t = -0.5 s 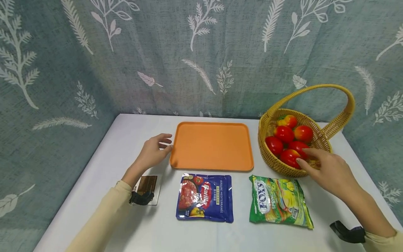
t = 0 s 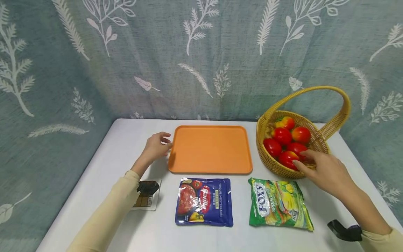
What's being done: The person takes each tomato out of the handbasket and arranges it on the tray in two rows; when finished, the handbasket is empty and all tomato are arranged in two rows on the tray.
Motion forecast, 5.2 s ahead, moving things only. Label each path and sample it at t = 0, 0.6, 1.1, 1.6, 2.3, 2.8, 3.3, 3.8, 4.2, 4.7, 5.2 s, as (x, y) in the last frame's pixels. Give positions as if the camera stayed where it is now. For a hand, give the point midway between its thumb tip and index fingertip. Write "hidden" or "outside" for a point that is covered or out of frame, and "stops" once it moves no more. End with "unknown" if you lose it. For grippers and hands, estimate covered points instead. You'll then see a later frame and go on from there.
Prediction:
yellow-red tomato with green stem: (289, 160) (289, 160) (289, 159) (291, 161) (296, 158) (297, 152) (290, 150) (273, 148) (257, 148) (243, 148) (233, 139)
right hand: (290, 159) (288, 158) (287, 159) (284, 157) (286, 156) (287, 150) (280, 149) (264, 149) (247, 149) (234, 148) (224, 139)

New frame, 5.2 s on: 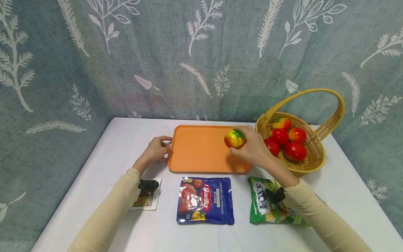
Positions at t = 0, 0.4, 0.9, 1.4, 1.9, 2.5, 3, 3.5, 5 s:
yellow-red tomato with green stem: (235, 139) (234, 135) (231, 133) stops
right hand: (226, 138) (225, 133) (224, 131) (224, 131) (224, 130) (224, 128) (226, 131) (226, 141) (273, 147)

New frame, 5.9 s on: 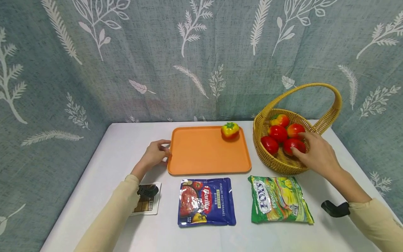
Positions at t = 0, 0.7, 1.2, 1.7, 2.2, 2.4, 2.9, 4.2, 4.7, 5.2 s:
oval red tomato: (294, 147) (294, 147) (294, 146) (294, 147) (295, 144) (295, 144) (296, 144) (281, 147) (271, 148) (261, 151)
right hand: (289, 142) (288, 142) (286, 146) (286, 146) (289, 144) (288, 144) (289, 144) (274, 148) (263, 149) (254, 151)

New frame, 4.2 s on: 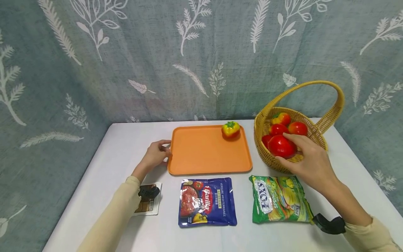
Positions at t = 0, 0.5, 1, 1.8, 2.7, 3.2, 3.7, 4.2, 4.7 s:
oval red tomato: (281, 146) (271, 148) (262, 151) (247, 152) (237, 154) (236, 156) stops
right hand: (275, 147) (264, 149) (254, 151) (239, 152) (229, 153) (229, 154) (230, 153) (234, 156) (248, 153)

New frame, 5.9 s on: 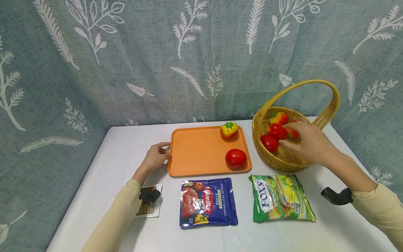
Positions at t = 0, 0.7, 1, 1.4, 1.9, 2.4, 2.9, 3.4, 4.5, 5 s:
right hand: (276, 136) (287, 129) (288, 125) (288, 121) (288, 125) (286, 126) (286, 130) (285, 127) (282, 127) (278, 131)

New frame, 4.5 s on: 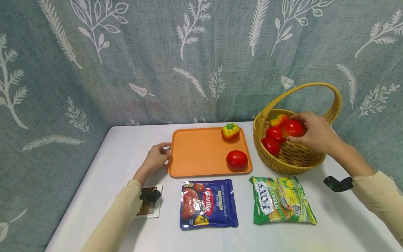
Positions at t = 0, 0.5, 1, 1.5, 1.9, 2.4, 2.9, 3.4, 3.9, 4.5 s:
round red-orange tomato: (293, 130) (289, 133) (278, 138) (259, 142) (245, 144) (229, 148) (217, 153) (210, 158) stops
right hand: (284, 129) (279, 132) (270, 139) (250, 143) (236, 145) (219, 149) (209, 154) (202, 158) (201, 162) (200, 162)

